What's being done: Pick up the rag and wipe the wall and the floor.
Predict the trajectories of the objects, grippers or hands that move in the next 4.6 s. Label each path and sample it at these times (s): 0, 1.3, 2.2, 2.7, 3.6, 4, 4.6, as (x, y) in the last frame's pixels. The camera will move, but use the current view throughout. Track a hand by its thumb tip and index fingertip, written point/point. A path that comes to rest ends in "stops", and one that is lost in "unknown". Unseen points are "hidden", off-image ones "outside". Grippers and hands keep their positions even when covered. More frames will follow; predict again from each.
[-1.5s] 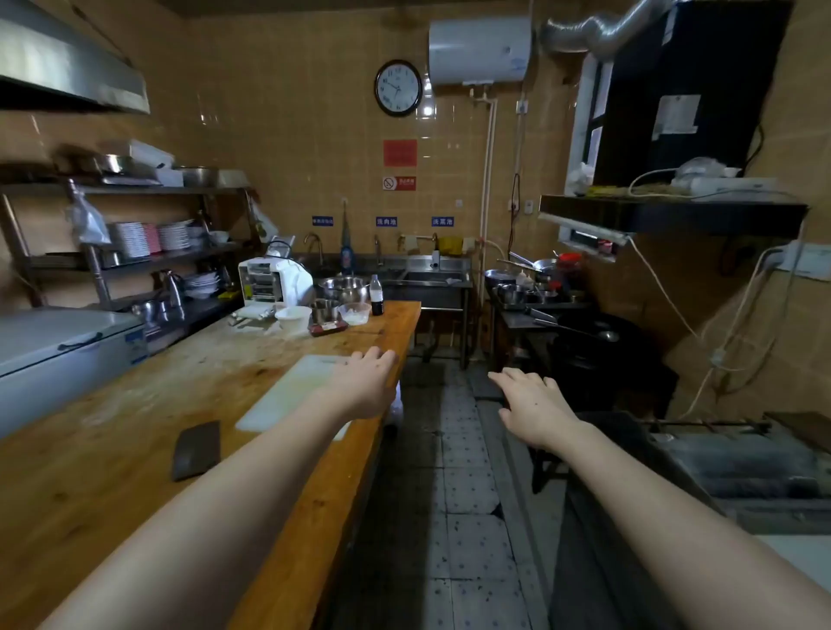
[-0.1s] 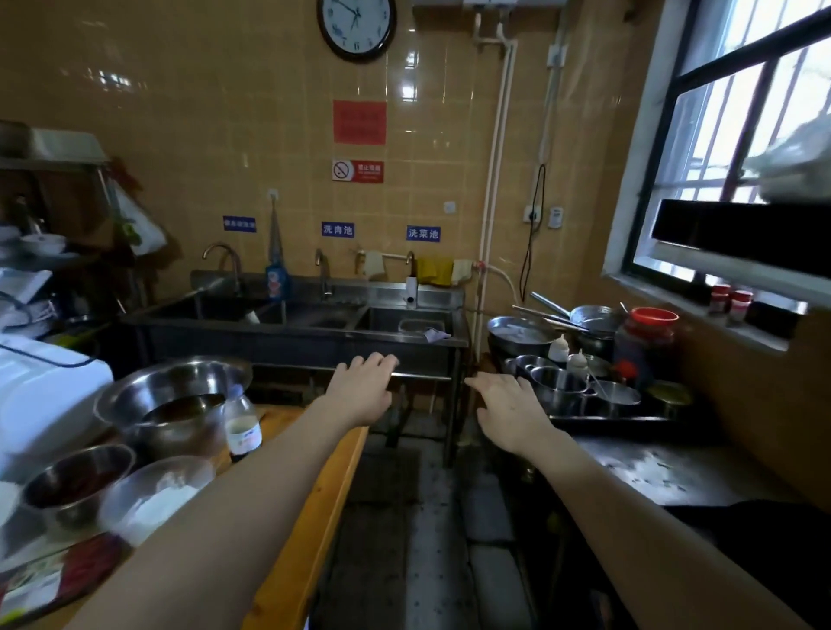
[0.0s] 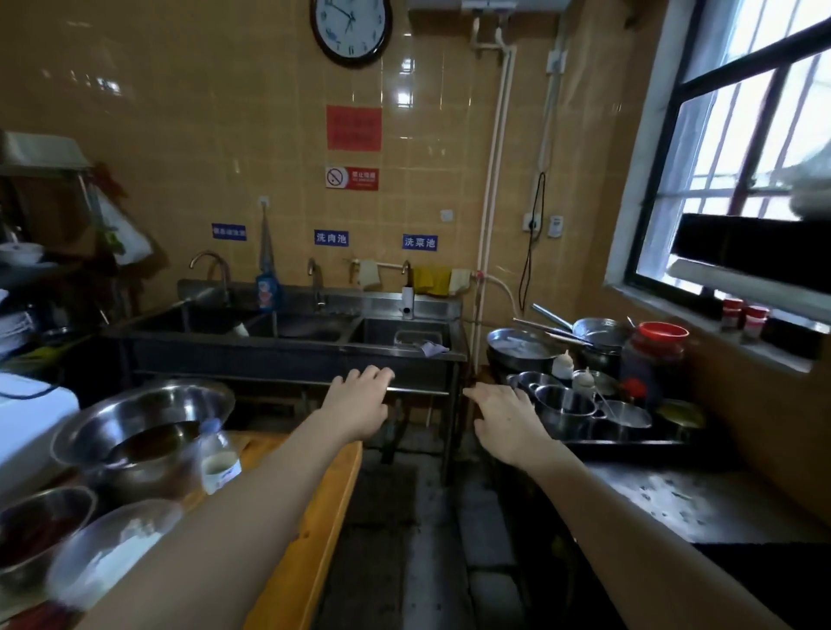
gray cleaning rag: (432, 349) (432, 349) (431, 351) (464, 329) (628, 373) (730, 427) outside
left hand: (384, 401)/(393, 372) (403, 320)/(404, 314) (404, 328)/(406, 326) (433, 316)/(435, 313) (592, 346)/(603, 341) (668, 386)/(681, 379) (746, 404)/(764, 398)
right hand: (479, 416)/(463, 384) (451, 328)/(446, 322) (431, 351)/(431, 344) (474, 331)/(471, 325) (634, 371)/(635, 366) (741, 426)/(742, 418) outside

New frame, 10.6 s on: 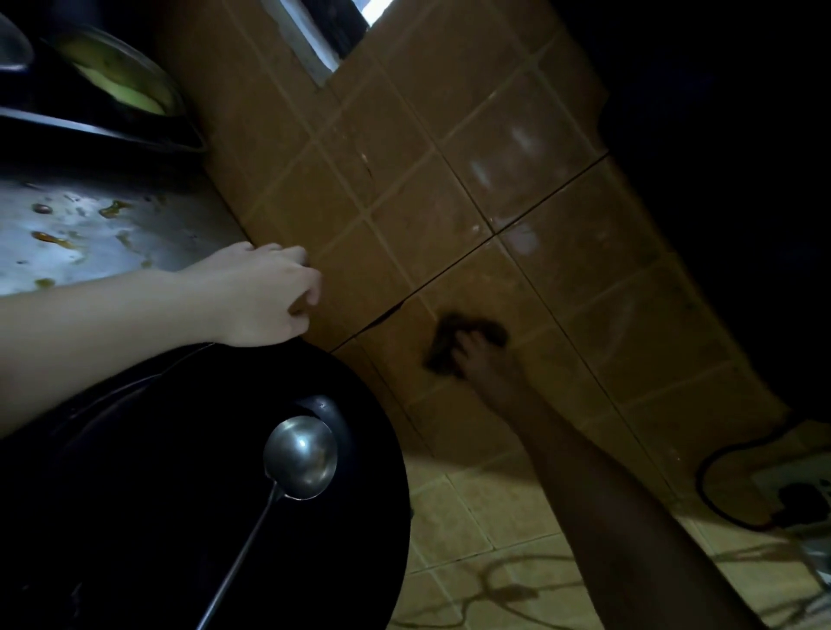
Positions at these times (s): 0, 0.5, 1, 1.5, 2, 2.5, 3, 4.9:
gray cleaning rag: (461, 297) (437, 319) (455, 333) (460, 189) (440, 221) (398, 241) (599, 303) hidden
left hand: (320, 307)/(333, 296) (299, 329)/(310, 320) (296, 309)/(316, 283) (246, 281)/(269, 256) (210, 240)/(233, 220) (181, 237)/(211, 211) (287, 305)/(316, 279) (368, 487)/(379, 457)

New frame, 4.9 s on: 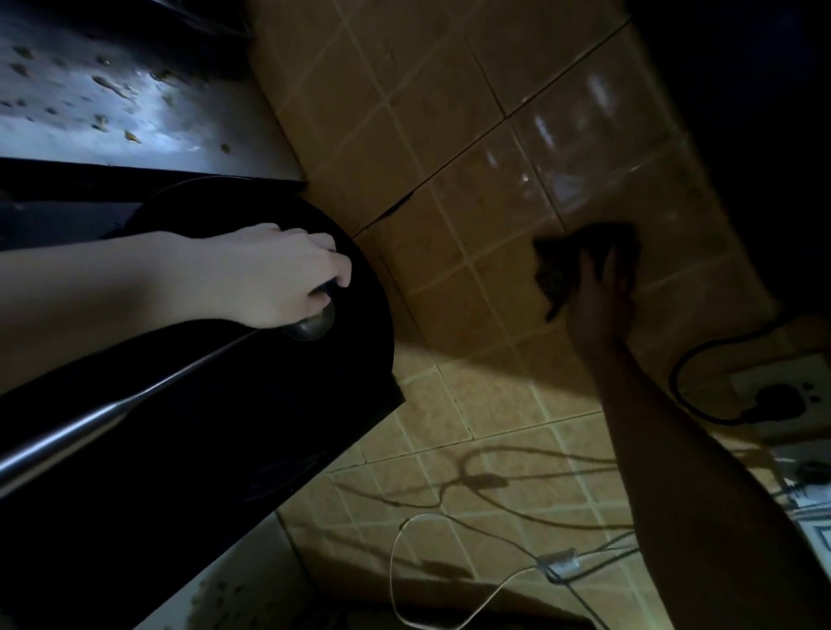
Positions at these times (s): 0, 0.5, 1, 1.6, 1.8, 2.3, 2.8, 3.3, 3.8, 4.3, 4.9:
gray cleaning rag: hidden (482, 320) (488, 364) (386, 520) (376, 584) outside outside outside (220, 609) (229, 530) (230, 508)
left hand: (335, 285)/(352, 274) (321, 301)/(343, 288) (303, 341)/(319, 327) (224, 506)/(268, 463) (229, 577)/(272, 528) outside outside outside/(227, 610) (187, 578)/(204, 559) (183, 542)/(205, 521) (184, 530)/(199, 512)

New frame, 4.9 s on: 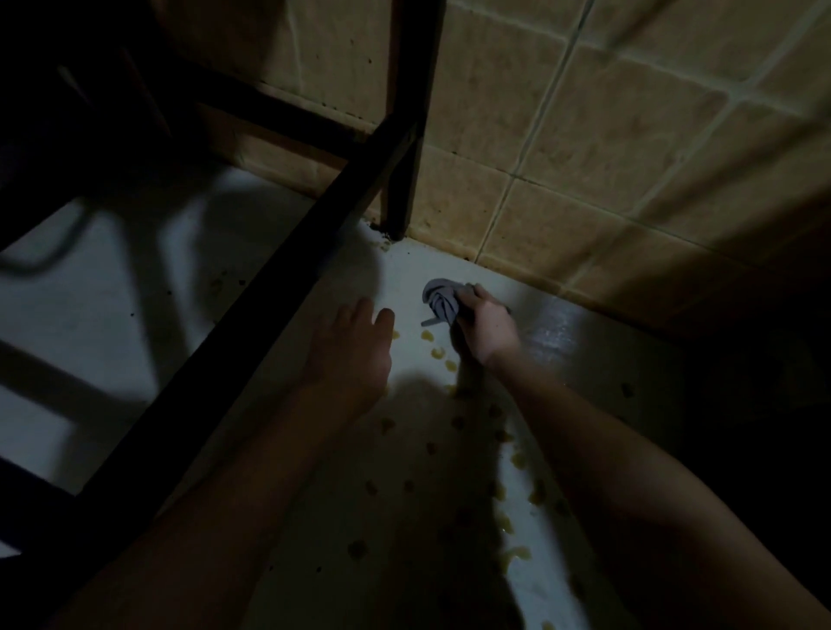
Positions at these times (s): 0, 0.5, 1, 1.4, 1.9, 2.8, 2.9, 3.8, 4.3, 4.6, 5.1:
gray cleaning rag: (447, 301) (478, 294) (448, 301) (475, 322) (620, 393) (384, 377) (400, 385) (556, 461) (414, 412) (385, 413) (416, 482)
left hand: (388, 342)/(390, 307) (383, 372)/(380, 342) (374, 371)/(376, 347) (373, 388)/(377, 363) (400, 410)/(408, 389) (319, 460)/(327, 435) (317, 463)/(323, 437) (363, 497)/(375, 468) (288, 540)/(305, 511) (285, 537)/(299, 510) (330, 511)/(342, 477)
right hand: (463, 312)/(455, 291) (488, 305)/(485, 288) (454, 326)/(445, 299) (486, 342)/(479, 321) (622, 417)/(627, 399) (400, 404)/(381, 370) (415, 415)/(395, 380) (556, 500)/(559, 463) (417, 456)/(416, 415) (390, 451)/(381, 417) (445, 512)/(414, 483)

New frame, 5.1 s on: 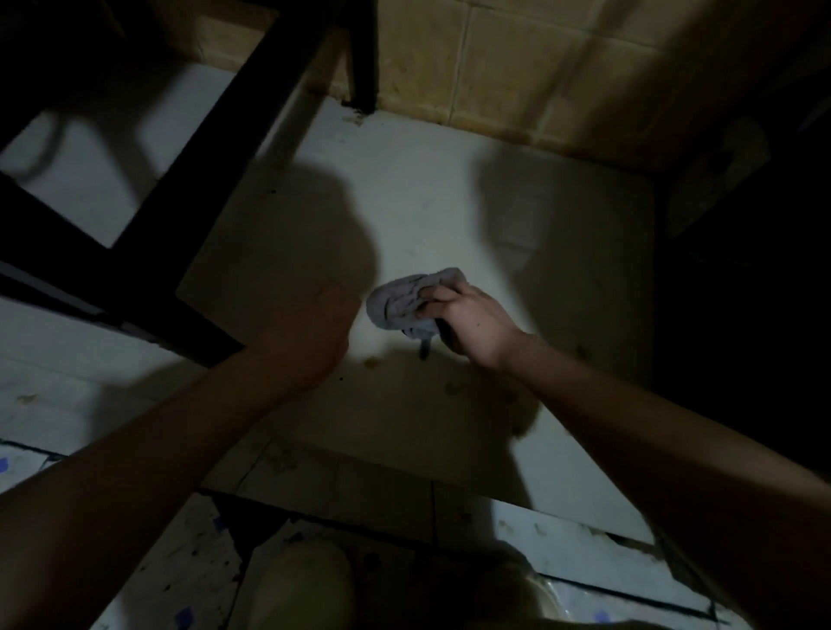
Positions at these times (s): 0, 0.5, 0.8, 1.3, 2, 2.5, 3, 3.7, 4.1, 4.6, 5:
gray cleaning rag: (413, 303) (558, 316) (585, 306) (585, 255) (568, 339) (487, 327) (377, 342) (469, 386) (541, 404) (546, 414) (469, 389)
left hand: (341, 321)/(347, 300) (436, 322)/(444, 299) (464, 307)/(468, 287) (446, 301)/(453, 284) (432, 330)/(435, 314) (355, 355)/(360, 325) (284, 403)/(296, 375) (365, 359)/(372, 341) (440, 353)/(449, 331) unknown
right hand: (441, 322)/(411, 305) (576, 342)/(556, 322) (598, 335)/(584, 308) (586, 266)/(586, 253) (577, 377)/(566, 337) (481, 365)/(481, 325) (392, 367)/(371, 346) (487, 415)/(467, 397) (558, 440)/(540, 407) (545, 456)/(544, 411) (474, 444)/(464, 386)

